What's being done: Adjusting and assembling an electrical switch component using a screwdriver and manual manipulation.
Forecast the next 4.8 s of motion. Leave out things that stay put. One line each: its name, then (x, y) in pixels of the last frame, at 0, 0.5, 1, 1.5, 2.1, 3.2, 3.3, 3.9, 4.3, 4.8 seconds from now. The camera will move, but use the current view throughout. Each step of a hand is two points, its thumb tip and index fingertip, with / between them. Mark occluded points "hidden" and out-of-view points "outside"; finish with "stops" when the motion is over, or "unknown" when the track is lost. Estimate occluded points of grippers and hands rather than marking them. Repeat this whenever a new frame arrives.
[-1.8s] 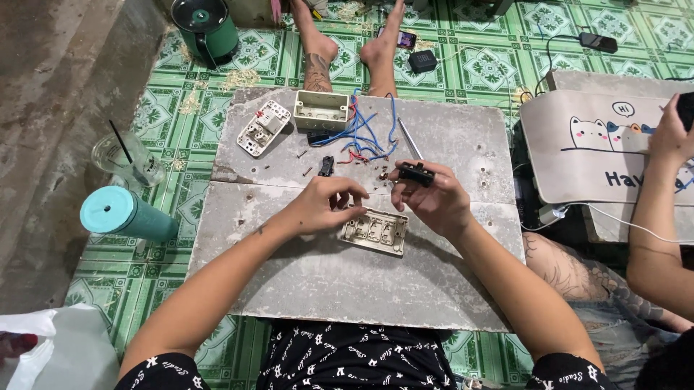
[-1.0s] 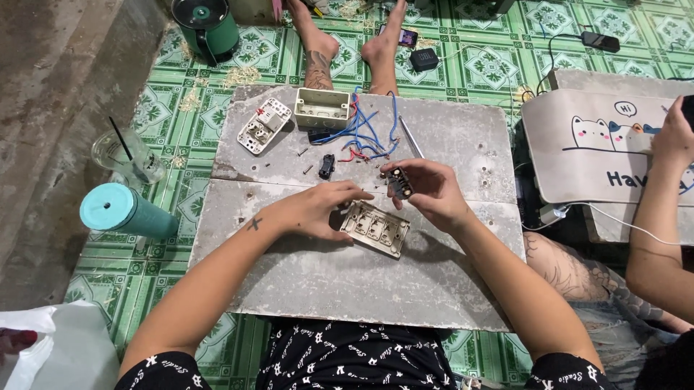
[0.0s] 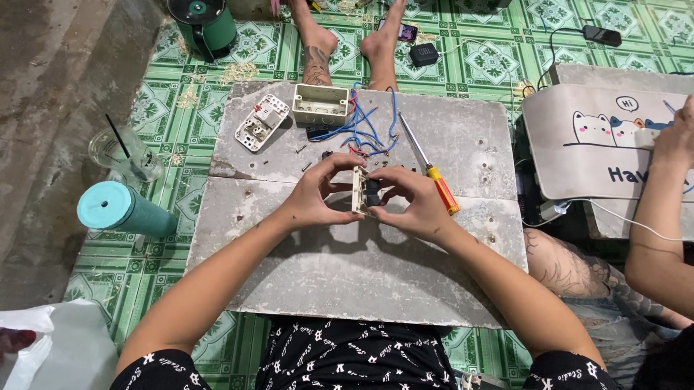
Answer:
cream switch faceplate: (359, 191) (361, 196) (356, 201) (362, 210) (375, 218) (378, 232) stops
black switch module: (372, 192) (371, 197) (365, 202) (364, 208) (364, 213) (366, 224) stops
left hand: (363, 218)/(364, 163) (367, 222)/(369, 170) (359, 226)/(365, 179) (358, 234)/(367, 191) (360, 239)/(364, 200) (362, 244)/(369, 207) (362, 244)/(368, 208) (358, 226)/(359, 206) (350, 196)/(346, 197) (353, 190)/(360, 187)
right hand: (369, 211)/(370, 175) (367, 209)/(370, 180) (363, 213)/(369, 182) (362, 226)/(374, 200) (398, 177)/(398, 175) (379, 186)/(379, 181) (380, 187)/(384, 182) (413, 162)/(410, 157) (416, 163)/(410, 157) (395, 181)/(396, 177)

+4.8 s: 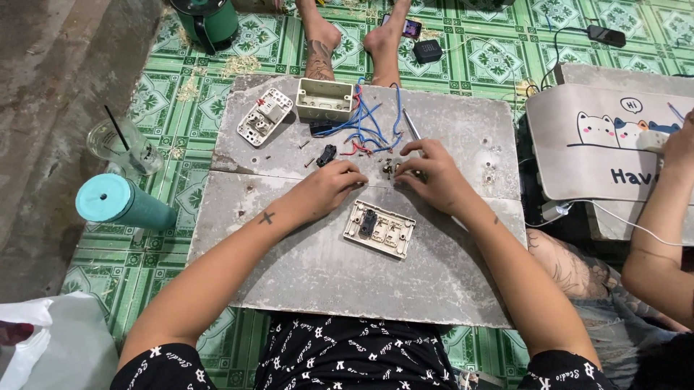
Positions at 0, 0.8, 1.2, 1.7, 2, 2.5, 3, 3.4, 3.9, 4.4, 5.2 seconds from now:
cream switch faceplate: (380, 229) (380, 229) (379, 230) (380, 229) (377, 213) (371, 211) (370, 212) (370, 211) (377, 210) stops
black switch module: (368, 223) (368, 223) (368, 224) (368, 223) (366, 209) stops
red and yellow screwdriver: (416, 134) (416, 134) (416, 134) (416, 134) (416, 134) (416, 134) (416, 134) (416, 134) (434, 169) (445, 145) (397, 173)
small metal screw: (364, 182) (370, 190) (379, 185) (387, 186) (376, 203) hidden hidden hidden hidden hidden hidden
left hand: (355, 186)/(363, 183) (368, 195)/(369, 188) (366, 225)/(373, 183) (358, 245)/(377, 204) (356, 232)/(371, 190) (358, 221)/(363, 191) (357, 220)/(361, 192) stops
right hand: (398, 178)/(399, 174) (376, 192)/(372, 190) (386, 193)/(385, 191) (392, 193)/(399, 187) (383, 204)/(383, 203) (377, 220)/(376, 216) (376, 220)/(375, 216) (376, 222)/(372, 216) (432, 180)/(434, 148) (450, 156)/(452, 141) (397, 166)/(401, 105)

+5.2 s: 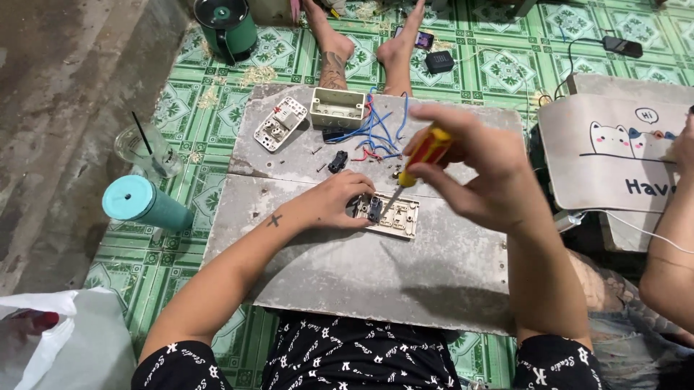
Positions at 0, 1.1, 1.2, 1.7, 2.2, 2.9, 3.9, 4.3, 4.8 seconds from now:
red and yellow screwdriver: (409, 177) (391, 185) (390, 185) (392, 187) (387, 191) (389, 194) stops
right hand: (409, 169)/(415, 110) (391, 188)/(379, 147) (400, 178)/(375, 138) (394, 183)/(383, 145) (392, 192)/(369, 161) (388, 200)/(382, 177) (399, 191)/(387, 178) (397, 191)/(384, 174) (396, 196)/(383, 168)

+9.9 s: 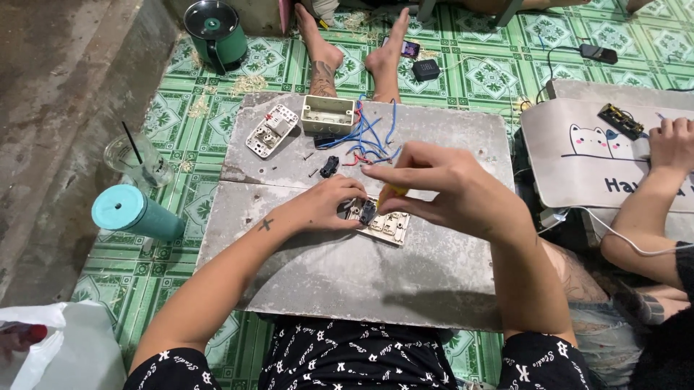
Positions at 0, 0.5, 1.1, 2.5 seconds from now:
red and yellow screwdriver: (386, 199) (381, 198) (384, 199) (406, 191)
right hand: (385, 202)/(369, 173) (379, 205)/(353, 169) (388, 197)/(366, 176) (411, 181)/(401, 152)

